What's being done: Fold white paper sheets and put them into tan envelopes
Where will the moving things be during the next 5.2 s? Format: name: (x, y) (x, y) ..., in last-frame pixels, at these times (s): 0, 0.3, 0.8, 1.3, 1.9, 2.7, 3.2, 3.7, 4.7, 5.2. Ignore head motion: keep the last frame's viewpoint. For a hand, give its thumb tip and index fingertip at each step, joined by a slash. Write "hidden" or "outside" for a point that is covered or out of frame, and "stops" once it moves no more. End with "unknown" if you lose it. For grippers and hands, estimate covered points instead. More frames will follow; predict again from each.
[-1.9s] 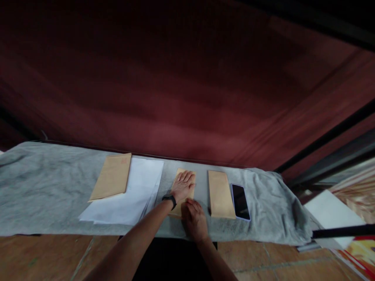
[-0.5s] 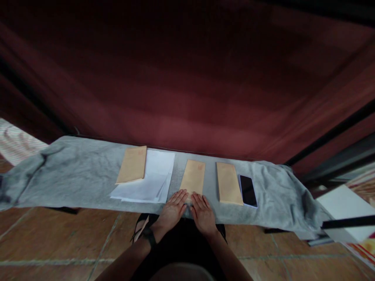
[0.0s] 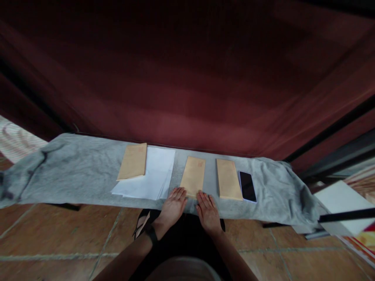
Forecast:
left hand: (186, 200)/(189, 192) (203, 188)/(203, 180) (196, 180)/(196, 170) (189, 201)/(193, 189) (189, 202)/(193, 191) (186, 194)/(191, 189) (184, 190)/(186, 182) (191, 186)/(189, 179) (188, 190)/(189, 182) (202, 172)/(203, 163)
right hand: (198, 207)/(197, 195) (199, 206)/(197, 196) (198, 206)/(197, 194) (196, 196)/(193, 187) (195, 201)/(196, 188) (201, 196)/(198, 191) (191, 205)/(191, 193) (196, 196)/(196, 187) (197, 203)/(195, 191) (196, 202)/(195, 190)

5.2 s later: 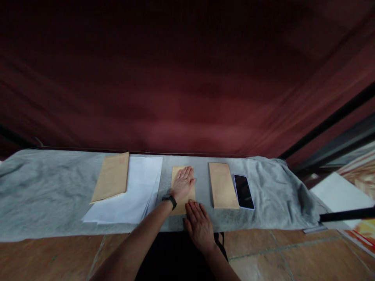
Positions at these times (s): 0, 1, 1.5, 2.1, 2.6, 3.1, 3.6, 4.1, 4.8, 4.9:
left hand: (193, 180)/(194, 170) (194, 200)/(198, 188) (191, 226)/(197, 211) (192, 238)/(198, 215) (191, 239)/(197, 216) (190, 242)/(194, 222) (185, 211)/(188, 199) (192, 187)/(193, 175) (193, 199)/(196, 187) (193, 202)/(196, 190)
right hand: (187, 219)/(186, 205) (193, 217)/(192, 203) (193, 212)/(191, 200) (184, 186)/(183, 176) (182, 191)/(180, 180) (183, 208)/(178, 198) (188, 226)/(184, 212) (189, 226)/(183, 214) (191, 222)/(187, 216) (191, 222)/(187, 217)

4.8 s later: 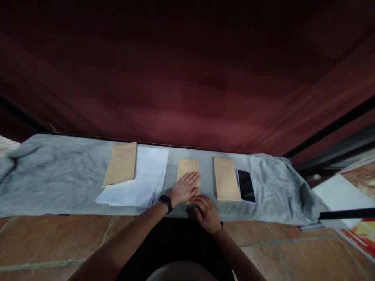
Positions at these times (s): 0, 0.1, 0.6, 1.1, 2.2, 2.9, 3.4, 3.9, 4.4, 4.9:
left hand: (197, 189)/(200, 178) (197, 192)/(200, 181) (195, 203)/(202, 191) (197, 219)/(201, 200) (187, 223)/(190, 205) (181, 219)/(183, 203) (178, 207)/(187, 198) (183, 200)/(188, 195) (186, 187)/(187, 193) (191, 198)/(194, 195)
right hand: (196, 209)/(191, 204) (196, 209)/(192, 205) (198, 206)/(196, 206) (200, 204)/(197, 204) (194, 211)/(195, 196) (184, 205)/(184, 191) (198, 196)/(199, 186) (199, 188)/(195, 179) (197, 191)/(194, 187) (198, 194)/(197, 186)

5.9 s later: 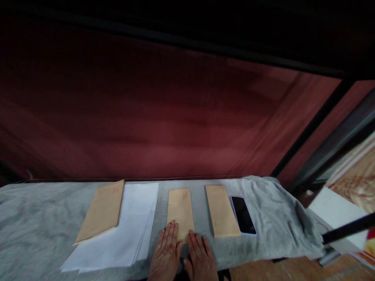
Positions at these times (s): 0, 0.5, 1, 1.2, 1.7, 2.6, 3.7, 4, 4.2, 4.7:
tan envelope: (180, 214) (181, 214) (180, 215) (179, 215) (181, 212) (180, 214) (182, 213) (191, 206) (194, 217) (215, 205)
left hand: (177, 244)/(179, 226) (188, 215)/(188, 202) (184, 204)/(179, 193) (182, 203)/(177, 193) (182, 244)/(183, 225) (179, 247)/(177, 227) (177, 235)/(174, 220) (185, 233)/(181, 223) (192, 241)/(185, 226) (200, 237)/(197, 226)
right hand: (186, 257)/(187, 237) (185, 257)/(187, 236) (184, 257)/(188, 235) (184, 256)/(187, 235) (189, 256)/(187, 238) (185, 215)/(188, 203) (181, 248)/(182, 230) (198, 229)/(193, 230) (199, 238)/(196, 241) (218, 227)/(215, 236)

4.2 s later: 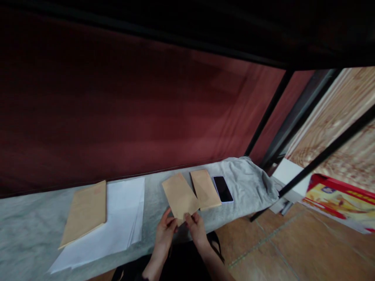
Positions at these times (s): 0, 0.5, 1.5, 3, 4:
tan envelope: (180, 198) (198, 185) (205, 189) stops
white paper sheet: (116, 220) (116, 220) (116, 220) (118, 217) (171, 210)
left hand: (180, 217)/(174, 208) (186, 211)/(184, 206) (175, 229)/(178, 225) (129, 235)/(132, 232) (152, 247)/(162, 231)
right hand: (185, 212)/(184, 216) (200, 201)/(199, 209) (208, 201)/(207, 208) (196, 213)/(196, 214) (191, 215)/(191, 208)

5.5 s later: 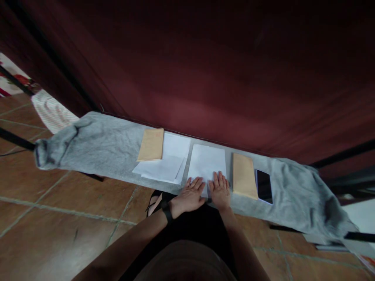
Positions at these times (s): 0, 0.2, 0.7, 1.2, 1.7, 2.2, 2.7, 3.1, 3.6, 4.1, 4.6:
left hand: (204, 197)/(207, 184) (212, 186)/(213, 176) (203, 177)/(199, 165) (201, 177)/(199, 166) (207, 156)/(206, 149) (201, 159)/(200, 151) (200, 182)/(204, 172) (196, 195)/(203, 184) (185, 189)/(197, 188) (190, 167)/(189, 161) (188, 168)/(188, 155)
right hand: (211, 183)/(215, 173) (214, 184)/(214, 173) (213, 181)/(216, 173) (208, 157)/(209, 151) (212, 157)/(213, 150) (214, 157)/(219, 151) (208, 177)/(210, 168) (213, 193)/(216, 181) (222, 200)/(217, 187) (224, 183)/(219, 182) (223, 178)/(222, 171)

